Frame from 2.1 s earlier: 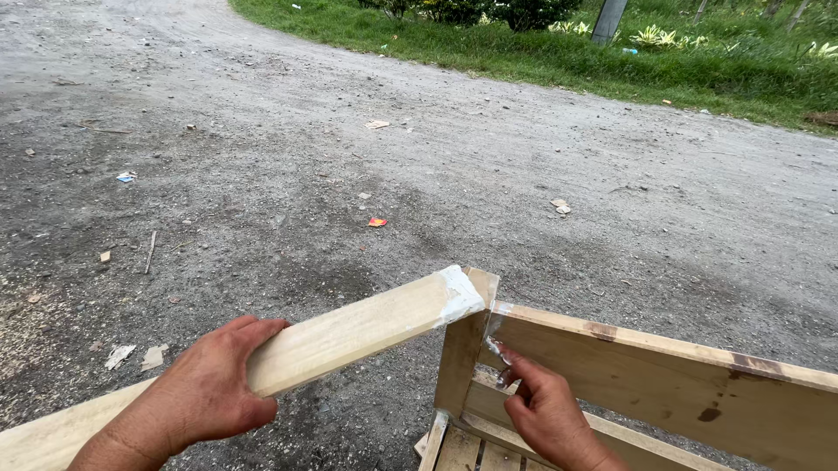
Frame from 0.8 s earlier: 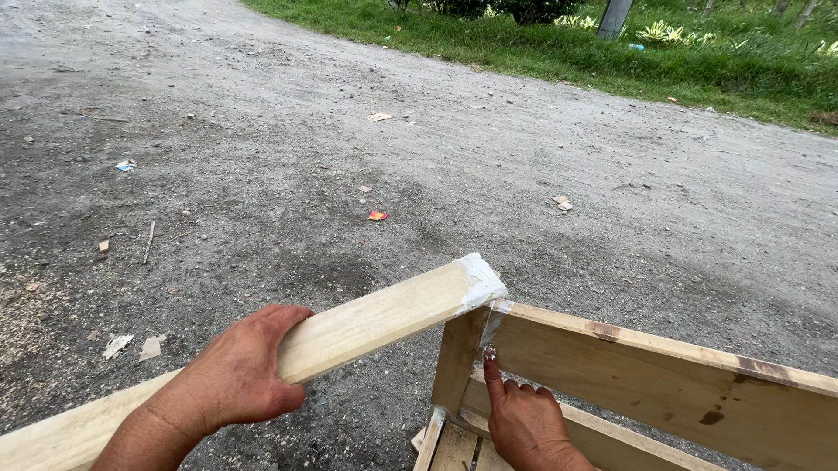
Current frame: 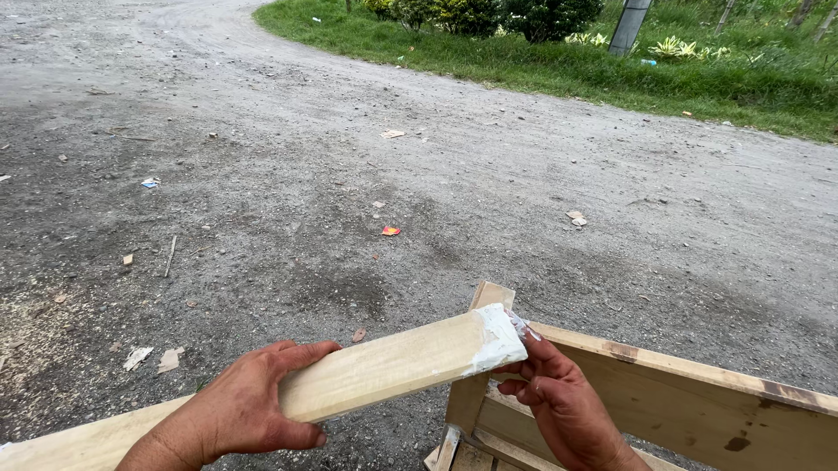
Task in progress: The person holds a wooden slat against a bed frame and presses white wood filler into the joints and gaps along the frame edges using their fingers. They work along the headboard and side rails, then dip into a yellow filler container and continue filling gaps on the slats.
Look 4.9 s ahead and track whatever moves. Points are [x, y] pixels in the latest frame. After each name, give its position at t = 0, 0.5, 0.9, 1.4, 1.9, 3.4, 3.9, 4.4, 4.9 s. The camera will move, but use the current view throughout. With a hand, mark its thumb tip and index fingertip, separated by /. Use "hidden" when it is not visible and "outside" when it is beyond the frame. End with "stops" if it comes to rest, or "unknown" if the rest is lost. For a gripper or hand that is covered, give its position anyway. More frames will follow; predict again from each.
right hand: [529, 388]/[512, 329] [546, 418]/[525, 358] [525, 433]/[508, 373] [525, 441]/[497, 384] [522, 442]/[495, 389] [507, 439]/[508, 395] [494, 435]/[495, 386] [503, 424]/[503, 391] [493, 441]/[493, 401]

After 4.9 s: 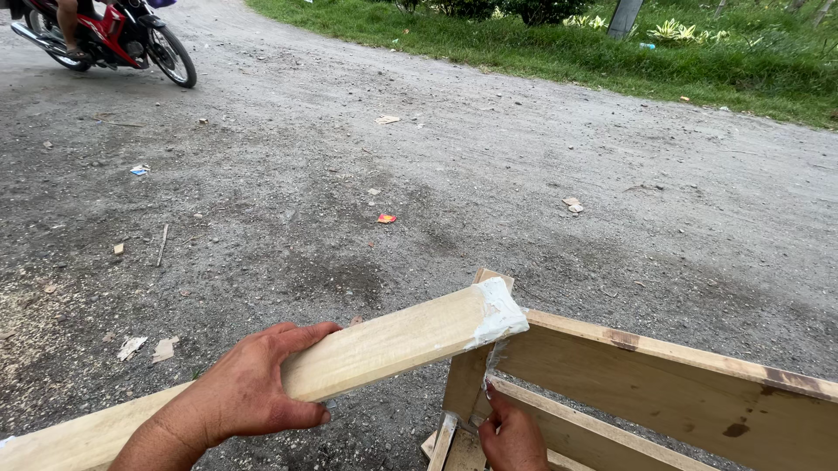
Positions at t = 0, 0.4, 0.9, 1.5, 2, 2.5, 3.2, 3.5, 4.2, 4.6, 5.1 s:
pale wooden slat with white-coated ends: [304, 373] [302, 373] [315, 367] [323, 371] [324, 379] [309, 379] [309, 378] [310, 380] [307, 386] [302, 379] [306, 380]
left hand: [328, 423]/[336, 322] [325, 424]/[336, 325] [340, 415]/[350, 318] [341, 418]/[356, 322] [341, 427]/[355, 325] [317, 426]/[331, 336] [309, 424]/[327, 335] [308, 427]/[330, 335] [300, 438]/[328, 346] [302, 429]/[325, 336] [311, 430]/[332, 334]
right hand: [489, 427]/[489, 388] [498, 413]/[501, 378] [493, 423]/[490, 379] [505, 441]/[490, 389] [500, 446]/[487, 400] [515, 408]/[523, 359] [495, 421]/[495, 350] [497, 426]/[486, 361] [493, 435]/[468, 387] [512, 456]/[495, 399] [506, 446]/[488, 399]

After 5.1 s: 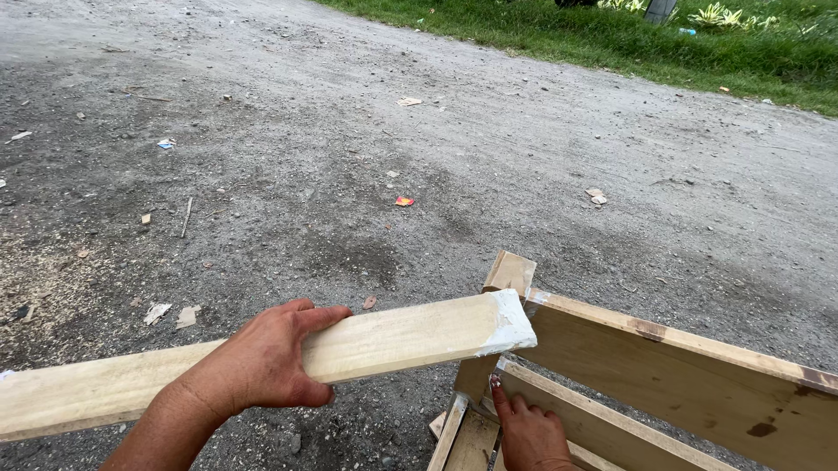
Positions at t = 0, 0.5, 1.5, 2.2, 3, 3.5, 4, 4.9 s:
right hand: [515, 432]/[498, 384] [505, 424]/[494, 377] [506, 417]/[493, 370] [511, 418]/[491, 379] [486, 416]/[477, 391] [464, 409]/[473, 387] [508, 402]/[516, 355] [520, 401]/[500, 344]

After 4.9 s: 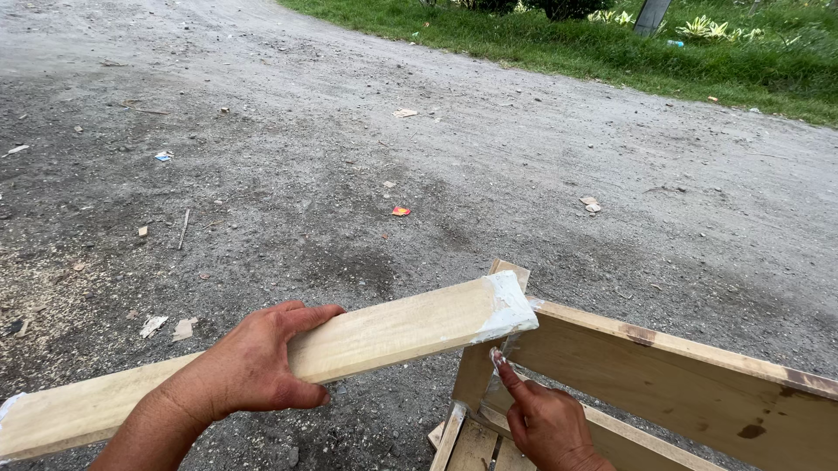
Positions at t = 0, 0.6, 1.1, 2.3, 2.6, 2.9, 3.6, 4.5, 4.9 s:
right hand: [518, 409]/[498, 352] [520, 405]/[491, 368] [530, 404]/[492, 352] [534, 377]/[520, 320] [534, 385]/[517, 331] [533, 389]/[511, 337] [531, 411]/[505, 363] [523, 402]/[492, 348] [524, 405]/[518, 341]

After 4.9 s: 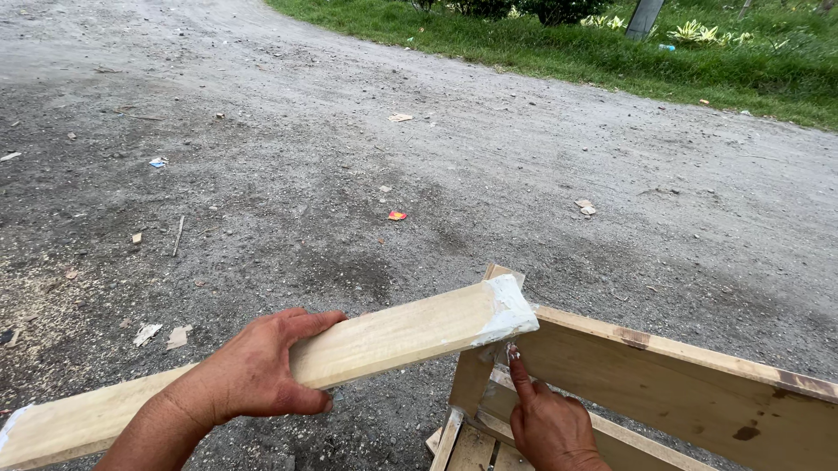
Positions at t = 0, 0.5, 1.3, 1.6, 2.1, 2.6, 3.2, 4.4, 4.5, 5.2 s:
pale wooden slat with white-coated ends: [312, 357] [324, 357] [318, 359] [317, 359] [318, 359] [317, 359] [307, 379] [299, 396] [299, 396] [303, 385]
left hand: [329, 405]/[345, 315] [342, 404]/[356, 315] [335, 406]/[349, 317] [335, 407]/[347, 317] [336, 407]/[345, 318] [333, 409]/[346, 317] [311, 422]/[341, 337] [294, 444]/[336, 360] [299, 443]/[339, 359] [299, 429]/[339, 350]
right hand: [522, 409]/[515, 345] [521, 400]/[513, 346] [500, 410]/[509, 378] [486, 387]/[495, 368] [481, 422]/[486, 388] [500, 367]/[488, 369] [546, 393]/[530, 348] [525, 424]/[510, 362] [529, 427]/[512, 367] [476, 435]/[482, 406]

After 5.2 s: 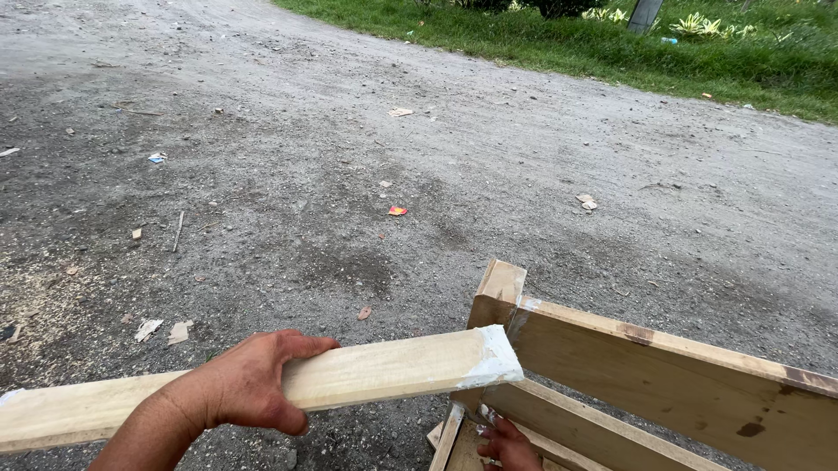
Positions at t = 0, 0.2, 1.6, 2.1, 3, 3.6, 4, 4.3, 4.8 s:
pale wooden slat with white-coated ends: [304, 381] [307, 379] [311, 383] [309, 381] [314, 383] stops
left hand: [300, 425]/[339, 345] [304, 426]/[343, 346] [310, 430]/[345, 348] [305, 427]/[343, 348] [311, 429]/[348, 349] [312, 431]/[349, 351] stops
right hand: [477, 429]/[483, 401] [470, 430]/[476, 399] [489, 396]/[470, 400] [492, 408]/[477, 401] [488, 442]/[476, 393] [489, 430]/[483, 407] [492, 443]/[484, 400] [489, 439]/[477, 398] [488, 390]/[473, 403]

